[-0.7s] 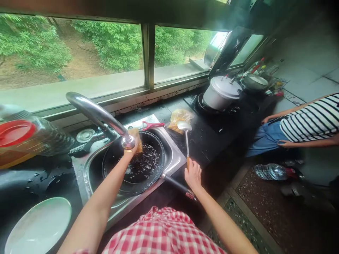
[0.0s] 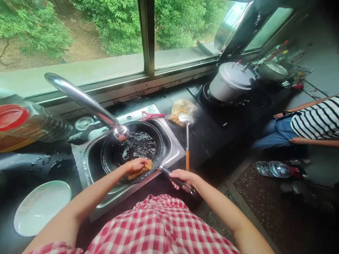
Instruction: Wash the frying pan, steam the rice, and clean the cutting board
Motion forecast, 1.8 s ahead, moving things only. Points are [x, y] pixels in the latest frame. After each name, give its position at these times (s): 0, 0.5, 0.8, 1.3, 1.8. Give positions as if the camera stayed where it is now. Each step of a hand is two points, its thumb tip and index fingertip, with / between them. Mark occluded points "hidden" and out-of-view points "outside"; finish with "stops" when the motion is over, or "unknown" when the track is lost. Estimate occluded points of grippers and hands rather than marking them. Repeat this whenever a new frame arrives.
yellow-orange dishcloth: [141, 170] [147, 164] [150, 161] [157, 155] [131, 173]
right hand: [169, 176]/[170, 180] [166, 188]/[165, 185] [165, 190]/[167, 186] [165, 195]/[167, 190] [163, 201]/[165, 195]

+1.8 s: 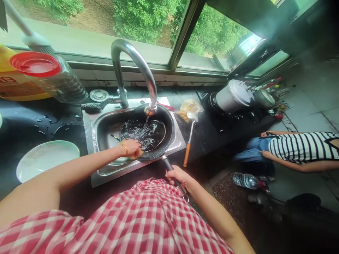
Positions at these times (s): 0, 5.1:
black frying pan: [147, 133] [150, 144]
yellow-orange dishcloth: [136, 152] [134, 142]
left hand: [135, 153]/[135, 155] [140, 144]/[139, 144]
right hand: [167, 176]/[169, 173] [172, 199]/[168, 194]

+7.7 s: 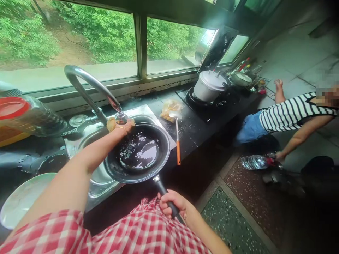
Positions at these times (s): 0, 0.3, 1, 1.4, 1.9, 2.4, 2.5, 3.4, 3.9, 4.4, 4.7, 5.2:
black frying pan: [137, 151] [135, 151] [132, 141] [130, 144] [135, 151] [133, 147] [135, 147] [143, 139] [140, 138] [139, 140] [136, 143] [132, 157]
yellow-orange dishcloth: hidden [154, 143] [131, 131] [128, 129] [154, 161] [140, 131] [152, 134] [143, 164] [140, 164] [116, 156] [137, 162] [153, 133]
right hand: [163, 201]/[160, 197] [163, 197]/[158, 192] [159, 187]/[159, 178] [155, 195]/[157, 184] [156, 207]/[157, 196] [153, 209]/[154, 196] [153, 209]/[154, 196] [154, 194]/[157, 185] [150, 192]/[153, 184] [149, 192]/[153, 182] [151, 196]/[153, 186] [157, 208]/[156, 202]

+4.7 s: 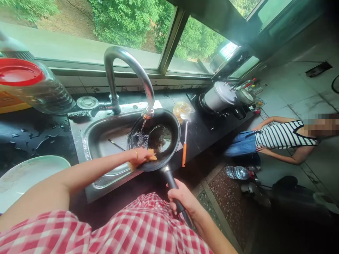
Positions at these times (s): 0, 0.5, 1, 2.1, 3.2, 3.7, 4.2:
black frying pan: [154, 139] [147, 153] [150, 154] [153, 149] [154, 150] [157, 147] [154, 148]
yellow-orange dishcloth: [144, 157] [163, 131] hidden [157, 166] [143, 124] [175, 154] hidden
left hand: [143, 155]/[149, 152] [161, 134]/[165, 128] unknown
right hand: [169, 195]/[168, 185] [173, 207]/[169, 201] [177, 209]/[171, 202] [176, 204]/[169, 200] [176, 202]/[171, 197] stops

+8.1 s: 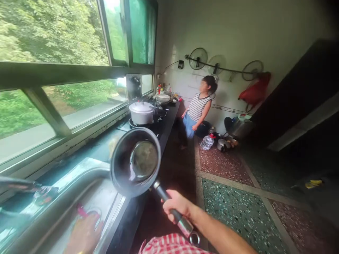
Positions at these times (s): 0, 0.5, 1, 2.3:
black frying pan: [136, 162] [198, 162] [204, 138] [161, 98]
metal spatula with orange handle: hidden [137, 164] [170, 134] [165, 102]
right hand: [166, 210]/[164, 201] [221, 192]/[216, 192] [221, 159]/[217, 160] [171, 107]/[171, 107]

